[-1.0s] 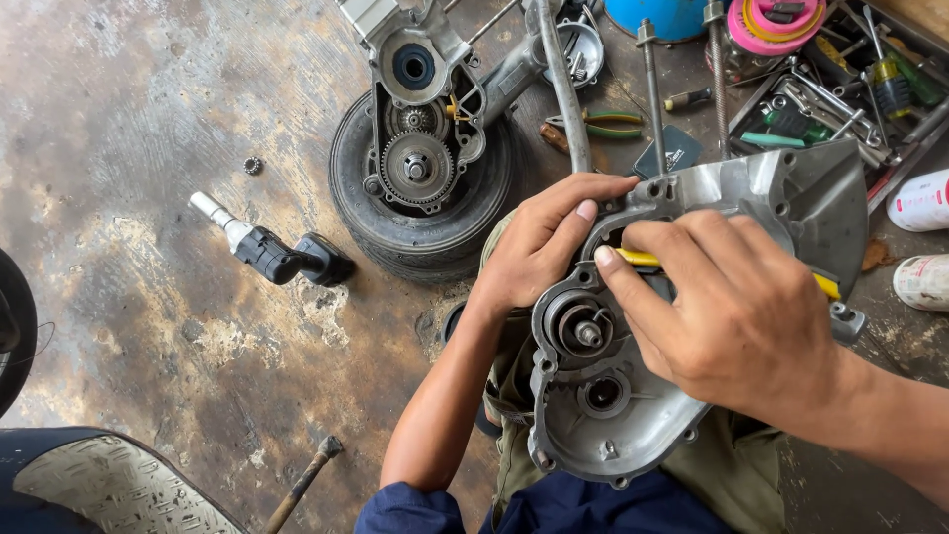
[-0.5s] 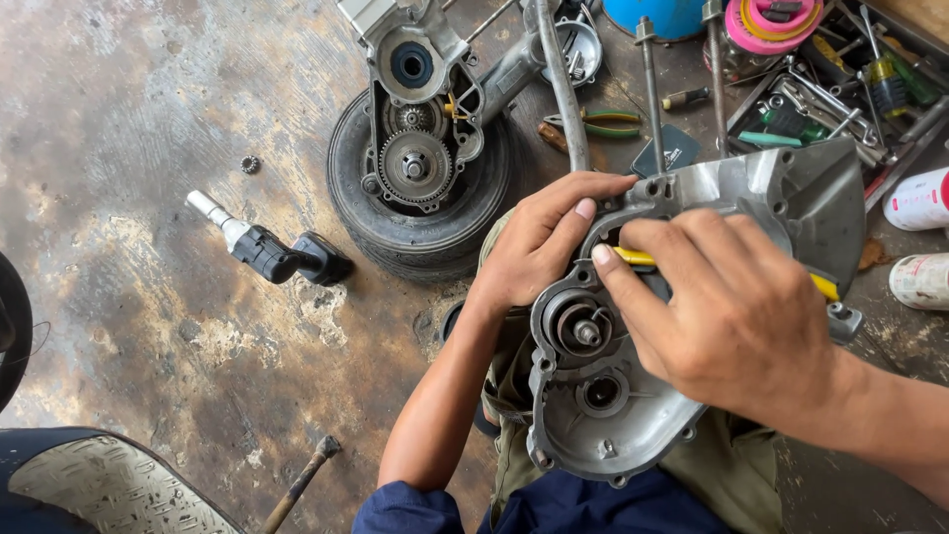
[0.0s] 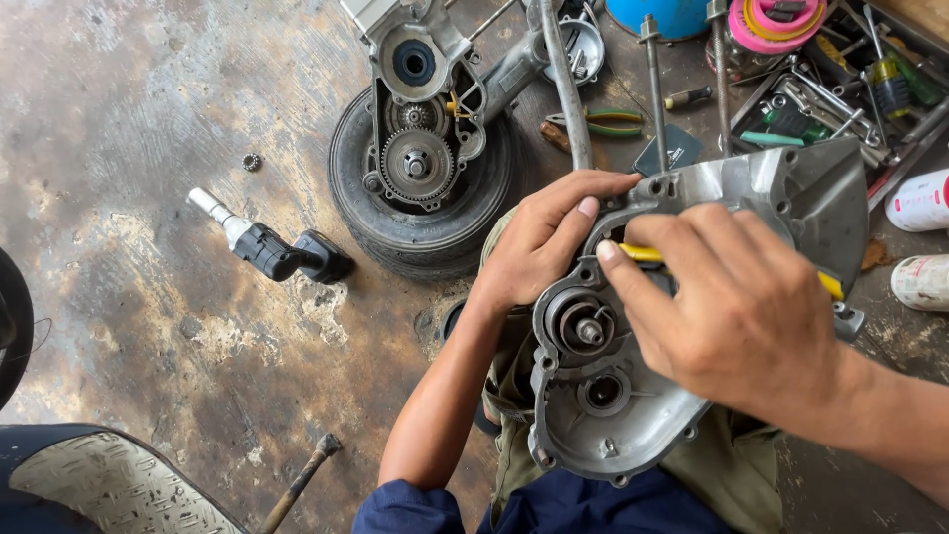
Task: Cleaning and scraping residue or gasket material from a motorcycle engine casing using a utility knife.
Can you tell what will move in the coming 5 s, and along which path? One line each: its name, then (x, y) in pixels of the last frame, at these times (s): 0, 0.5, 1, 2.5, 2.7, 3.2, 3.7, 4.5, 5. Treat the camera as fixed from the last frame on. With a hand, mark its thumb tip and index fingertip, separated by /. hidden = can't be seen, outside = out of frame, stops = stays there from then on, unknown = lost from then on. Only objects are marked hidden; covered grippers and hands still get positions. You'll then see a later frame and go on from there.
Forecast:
yellow utility knife: (721, 268) (719, 272) (721, 272) (720, 277) (714, 289) (712, 288) (714, 282) (719, 267) (722, 273)
right hand: (630, 260)/(625, 244) (625, 267)/(621, 248) (625, 270)/(623, 248) (624, 266)/(617, 245) (624, 284)/(615, 262) (621, 286)/(612, 261) (626, 284)/(612, 257) (627, 269)/(618, 247) (630, 277)/(620, 251)

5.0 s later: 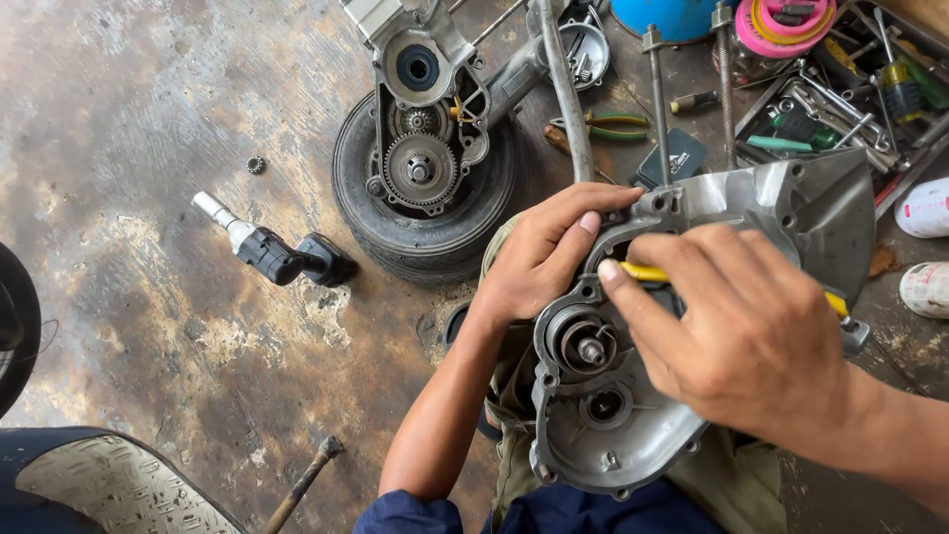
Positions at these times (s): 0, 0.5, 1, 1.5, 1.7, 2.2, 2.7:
right hand: (632, 289)/(623, 262) (620, 281)/(614, 261) (648, 280)/(631, 260) (645, 276)/(630, 262) (627, 293)/(612, 269) (617, 287)/(611, 268) (639, 261)/(626, 251)

